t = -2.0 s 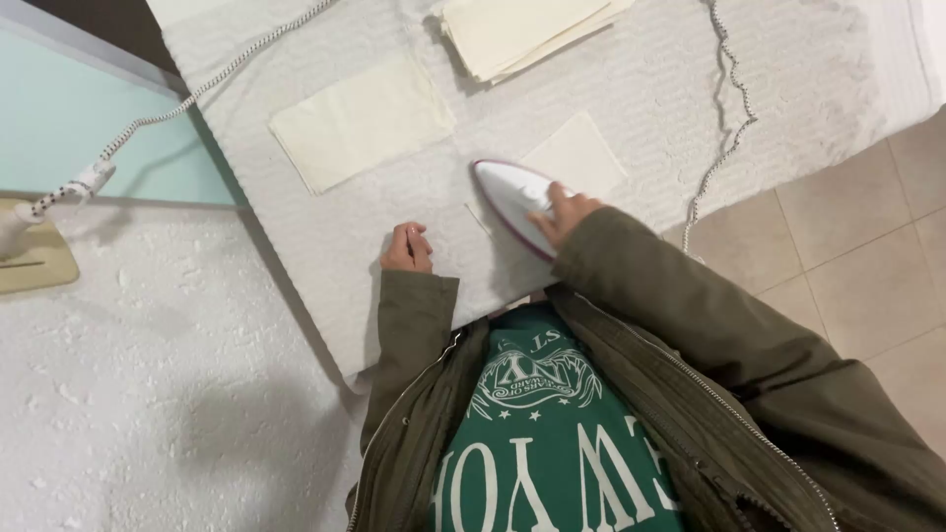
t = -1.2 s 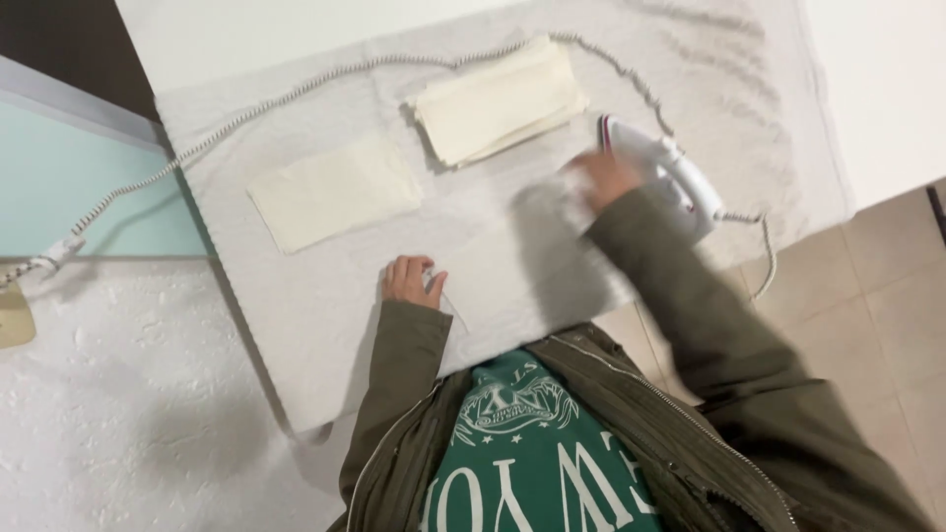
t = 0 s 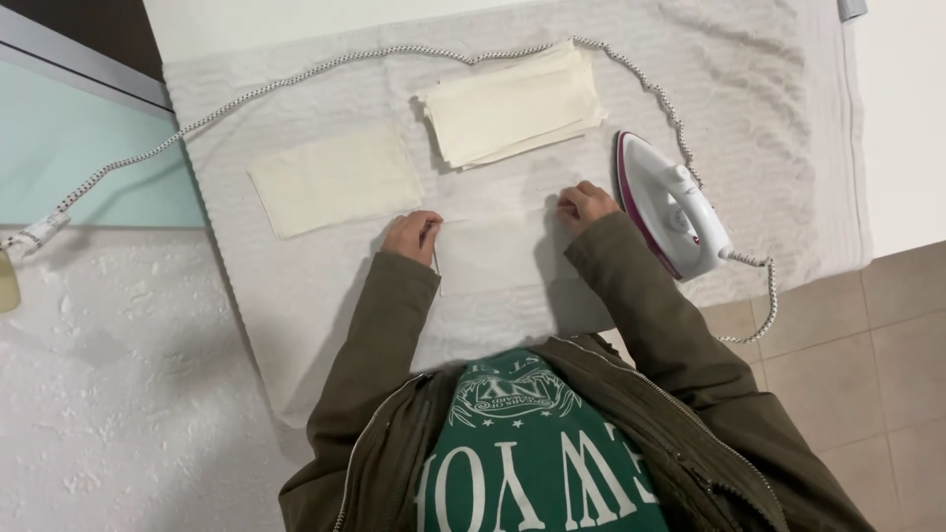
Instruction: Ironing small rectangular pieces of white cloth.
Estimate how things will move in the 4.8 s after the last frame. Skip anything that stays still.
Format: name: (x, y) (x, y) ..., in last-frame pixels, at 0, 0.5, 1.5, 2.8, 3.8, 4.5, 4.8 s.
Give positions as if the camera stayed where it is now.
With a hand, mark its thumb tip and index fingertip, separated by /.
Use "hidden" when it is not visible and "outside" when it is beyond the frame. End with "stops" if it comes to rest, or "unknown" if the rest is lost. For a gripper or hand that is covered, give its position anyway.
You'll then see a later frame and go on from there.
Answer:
white and magenta iron: (670, 207) (670, 207) (670, 207) (634, 204) (518, 206) (420, 209) (410, 208)
left hand: (436, 226)/(436, 222) (430, 234)/(436, 227) (432, 242)/(443, 229) (561, 270)/(559, 221) (481, 263)/(467, 224) (398, 258)/(380, 230) (378, 261)/(367, 235)
right hand: (561, 212)/(563, 202) (572, 209)/(568, 204) (580, 218)/(565, 207) (630, 230)/(658, 208) (545, 226)/(562, 196) (468, 222)/(489, 190) (468, 221)/(486, 187)

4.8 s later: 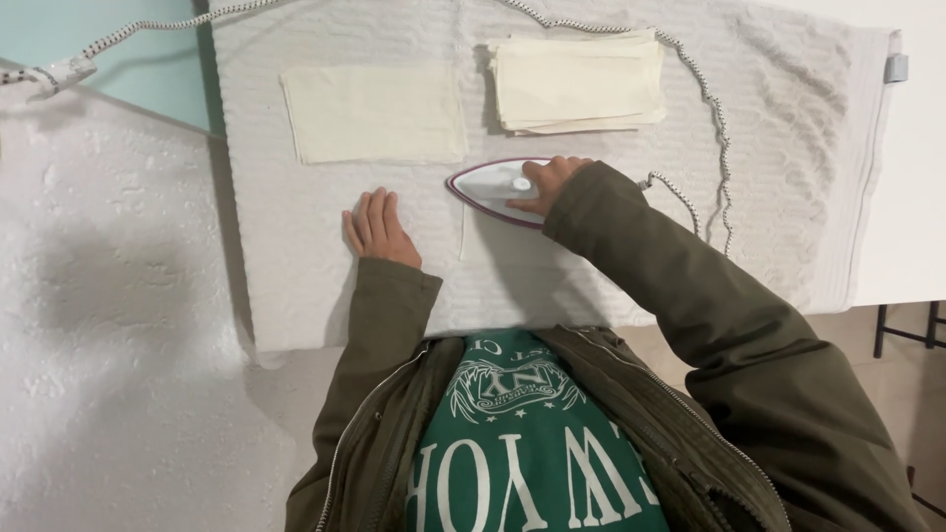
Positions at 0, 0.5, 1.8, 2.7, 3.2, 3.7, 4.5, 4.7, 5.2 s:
white and magenta iron: (519, 189) (517, 192) (515, 193) (514, 192) (567, 201) (623, 207) (666, 208) (679, 214) (688, 212)
rectangular white cloth piece: (525, 233) (525, 233) (525, 233) (525, 233) (528, 235) (546, 229) (534, 228) (518, 226) (560, 238)
left hand: (394, 224)/(390, 194) (398, 225)/(395, 193) (413, 218)/(398, 187) (410, 217)/(398, 187) (473, 238)/(471, 193) (483, 236)/(481, 191) (518, 210)/(522, 201) (573, 209)/(578, 195) (601, 216)/(597, 203)
right hand: (510, 208)/(532, 177) (508, 209)/(530, 182) (505, 212)/(527, 181) (505, 211)/(525, 181) (554, 213)/(583, 187) (614, 214)/(642, 199) (655, 209)/(691, 199) (646, 215)/(678, 200) (560, 248)/(571, 244)

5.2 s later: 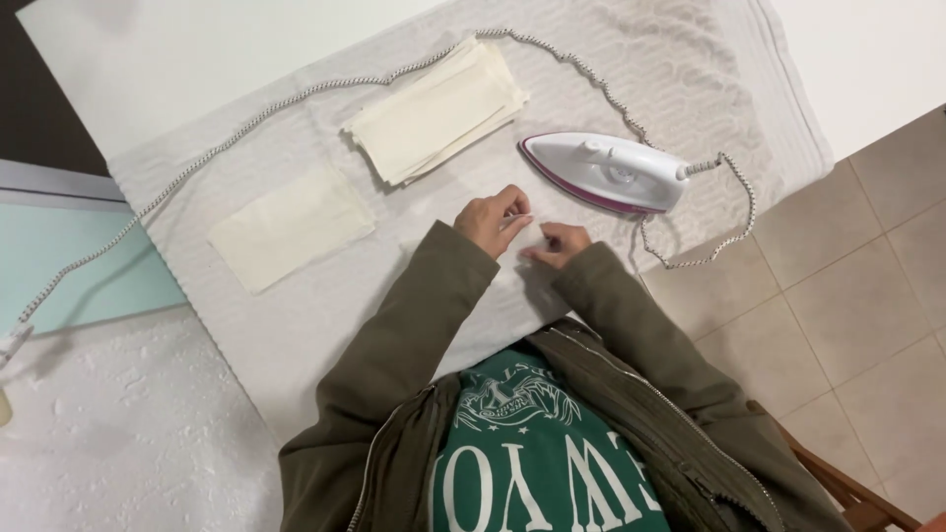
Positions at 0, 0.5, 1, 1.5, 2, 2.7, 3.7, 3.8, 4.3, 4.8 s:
white and magenta iron: (609, 170) (609, 170) (609, 170) (609, 170) (609, 170) (609, 170) (593, 177) (597, 200) (605, 242) (580, 237)
rectangular white cloth piece: (503, 259) (502, 258) (477, 272) stops
left hand: (528, 219)/(518, 211) (467, 269)/(454, 237) (435, 268)/(411, 252) (418, 253)/(417, 245) (408, 259)/(418, 249) (538, 295)/(525, 243) (540, 292)/(528, 246) (539, 293)/(529, 247) (542, 293)/(525, 246) (519, 291)/(495, 246)
right hand: (527, 256)/(538, 246) (498, 226)/(490, 214) (510, 254)/(508, 230) (539, 244)/(541, 234) (549, 248)/(545, 241) (550, 250)/(543, 242) (592, 186)/(618, 166) (601, 212)/(628, 189) (604, 261)/(633, 239) (580, 255)/(606, 231)

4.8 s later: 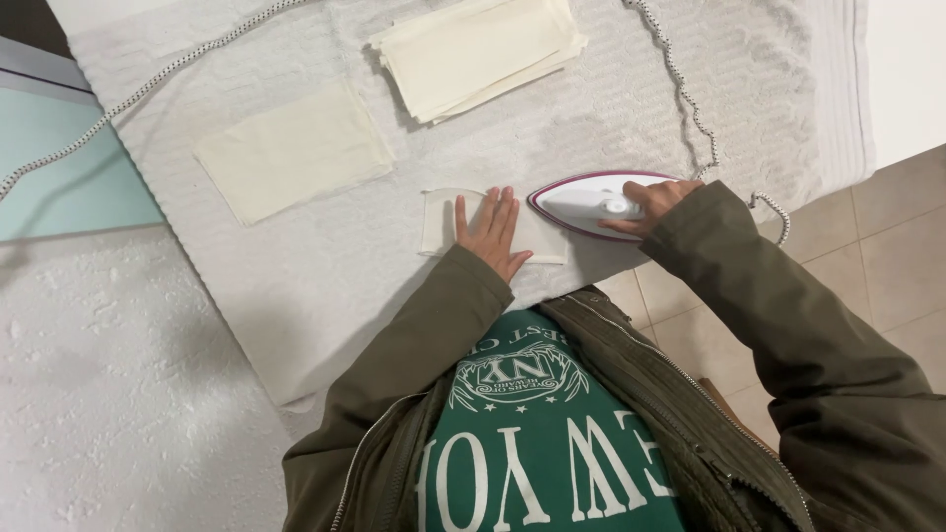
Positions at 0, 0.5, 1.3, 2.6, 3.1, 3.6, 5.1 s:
white and magenta iron: (606, 205) (586, 194) (536, 187) (484, 158) (473, 134) (451, 143) (451, 132)
rectangular white cloth piece: (492, 226) (497, 226) (491, 224) (489, 203) stops
left hand: (531, 252)/(513, 200) (432, 189)/(441, 186) (412, 204)/(427, 186) (306, 273)/(300, 253) (269, 244)/(219, 248) (258, 243)/(213, 249) (256, 237)/(208, 241)
right hand: (604, 225)/(634, 204) (585, 216)/(613, 189) (533, 205)/(559, 176) (482, 172)/(502, 130) (463, 144)/(490, 105) (439, 149)/(471, 105) (438, 142)/(472, 95)

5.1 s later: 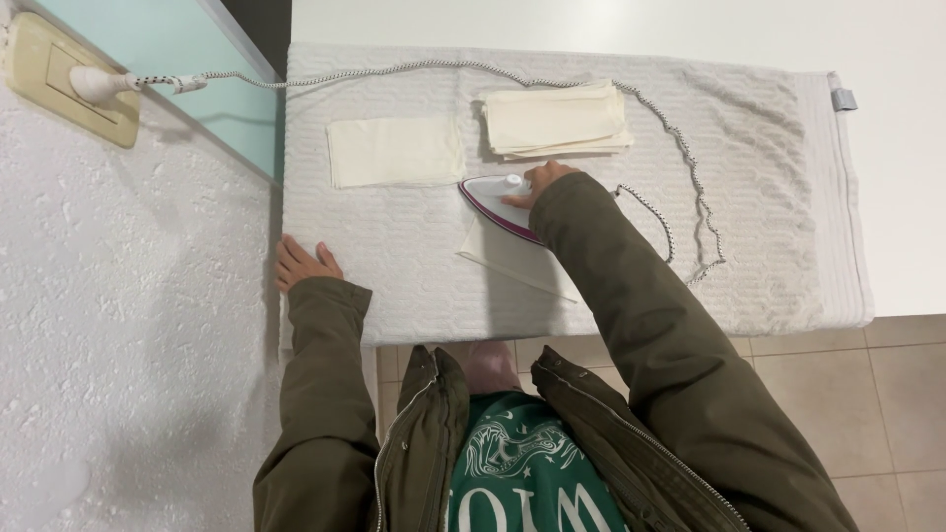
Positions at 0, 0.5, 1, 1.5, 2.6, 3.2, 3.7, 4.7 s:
white and magenta iron: (508, 204) (507, 202) (506, 203) (506, 202) (572, 233) (588, 238) (653, 281) (517, 278)
left hand: (320, 245)/(282, 236) (320, 244)/(282, 233) (319, 242)/(281, 232) (319, 243)/(282, 234) (323, 244)/(287, 234) (324, 241)/(287, 231) (380, 243)/(344, 221) (462, 256)/(466, 218)
right hand: (500, 204)/(531, 183) (500, 201)/(530, 180) (498, 201)/(529, 178) (499, 200)/(528, 177) (564, 232)/(597, 218) (582, 236)/(614, 225) (655, 280)/(681, 279) (523, 273)/(543, 280)

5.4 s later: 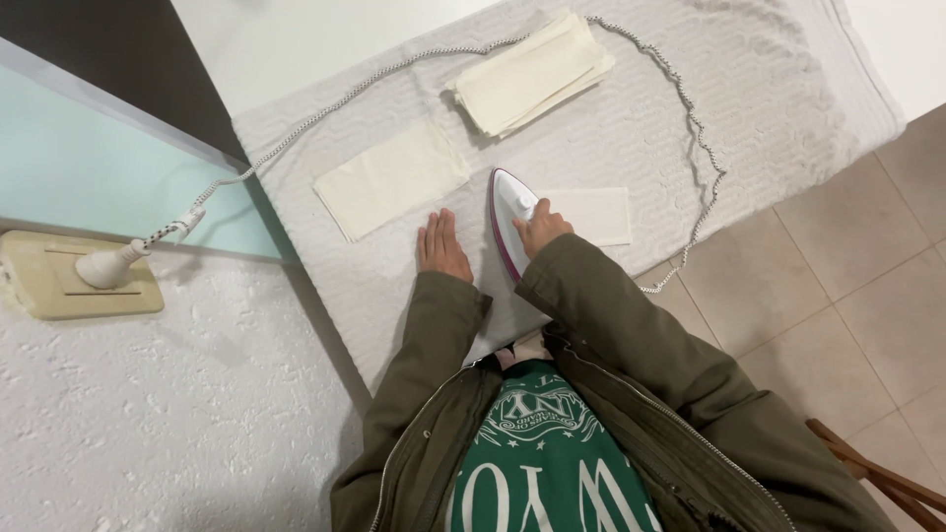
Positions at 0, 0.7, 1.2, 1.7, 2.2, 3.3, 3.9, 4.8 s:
white and magenta iron: (517, 222) (698, 203) (779, 155) (779, 155) (779, 155) (807, 130) (784, 133) (826, 159)
rectangular white cloth piece: (569, 217) (569, 217) (600, 198) (569, 25) (549, 31) stops
rectangular cream cloth piece: (392, 180) (392, 180) (392, 180) (392, 180) (392, 180) (403, 182) (393, 163) (412, 168)
left hand: (452, 243)/(448, 213) (533, 200)/(531, 178) (543, 193)/(536, 186) (503, 67)/(496, 62) (466, 137)/(450, 142) (439, 141)/(436, 145) (456, 168)/(440, 162) (468, 158)/(461, 156)
right hand: (515, 222)/(539, 219) (711, 186)/(736, 179) (602, 203)/(587, 172) (617, 25)/(623, 9) (769, 98)/(790, 76) (827, 125)/(863, 103) (800, 134)/(833, 114) (839, 158)/(881, 142)

